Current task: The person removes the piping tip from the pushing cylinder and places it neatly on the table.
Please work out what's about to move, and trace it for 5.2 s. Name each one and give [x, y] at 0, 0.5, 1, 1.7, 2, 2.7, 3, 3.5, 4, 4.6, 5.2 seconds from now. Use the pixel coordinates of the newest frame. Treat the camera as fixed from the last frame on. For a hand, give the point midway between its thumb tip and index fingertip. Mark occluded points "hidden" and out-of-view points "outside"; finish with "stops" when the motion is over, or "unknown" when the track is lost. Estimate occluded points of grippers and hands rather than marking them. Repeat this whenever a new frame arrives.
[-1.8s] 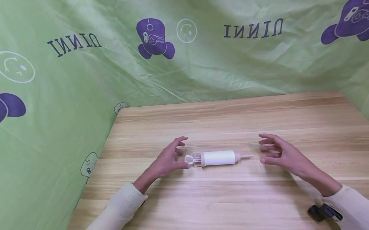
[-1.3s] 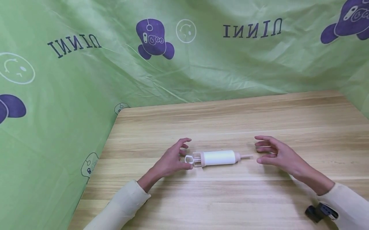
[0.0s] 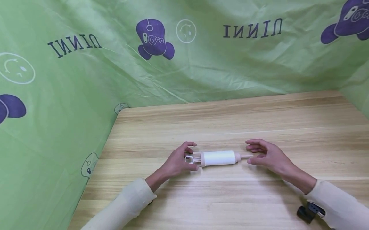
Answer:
white piping cylinder with plunger: [214, 158] [214, 158] [214, 158] [214, 158] [215, 158] [215, 155] [215, 154] [214, 153] stops
pink screw ring: [238, 157] [238, 157] [238, 157] [238, 157] [238, 157] [240, 153] stops
long pink piping tip: [247, 157] [247, 157] [247, 157] [247, 156] [248, 156] [250, 152] [251, 152] [252, 151] stops
right hand: [248, 151] [244, 154] [241, 155] [239, 158] [239, 158] [242, 153] [243, 153] [243, 152] [243, 150] [241, 149] [239, 151]

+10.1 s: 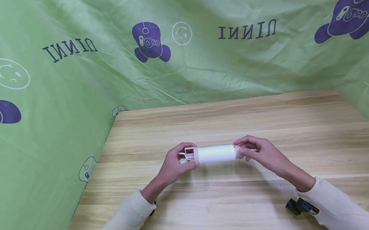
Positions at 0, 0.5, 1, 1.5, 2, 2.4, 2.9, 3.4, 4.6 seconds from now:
white piping cylinder with plunger: [209, 154] [210, 154] [209, 154] [207, 155] [205, 156] [205, 157] [206, 155] [206, 154] [206, 146]
pink screw ring: [238, 151] [237, 152] [237, 151] [235, 153] [233, 154] [233, 153] [235, 152] [234, 151] [233, 144]
long pink piping tip: [250, 149] [250, 150] [247, 150] [246, 152] [244, 154] [243, 153] [245, 152] [245, 150] [242, 142]
left hand: [198, 157] [198, 156] [197, 156] [195, 157] [193, 158] [194, 158] [194, 157] [194, 156] [195, 149]
right hand: [237, 149] [237, 151] [236, 151] [234, 152] [233, 155] [233, 155] [234, 154] [234, 151] [234, 142]

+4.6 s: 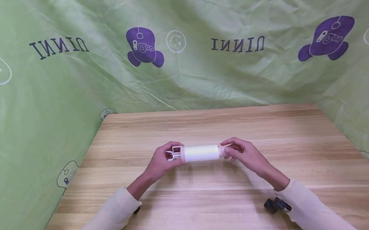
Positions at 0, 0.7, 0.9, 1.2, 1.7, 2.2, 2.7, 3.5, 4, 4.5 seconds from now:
white piping cylinder with plunger: [195, 153] [195, 153] [195, 153] [193, 152] [189, 151] [185, 153] [183, 154] [183, 159] stops

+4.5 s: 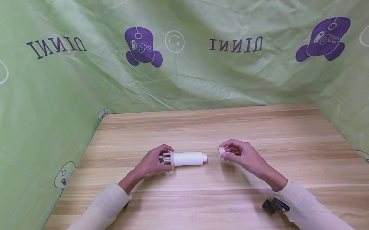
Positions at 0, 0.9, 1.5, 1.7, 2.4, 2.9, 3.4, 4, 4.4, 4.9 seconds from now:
left hand: [173, 162] [172, 150] [173, 148] [174, 147] [182, 149] [190, 151] [199, 151] [205, 152] [209, 151] [213, 153]

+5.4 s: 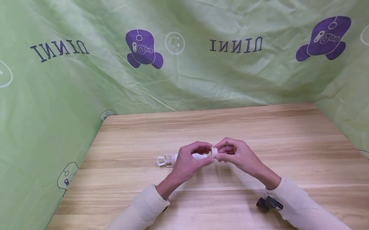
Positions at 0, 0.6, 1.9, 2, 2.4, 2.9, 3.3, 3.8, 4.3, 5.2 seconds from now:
long pink piping tip: hidden hidden [218, 150] [218, 150] [219, 149] [217, 150] [216, 151] [208, 151] [205, 150] [203, 149]

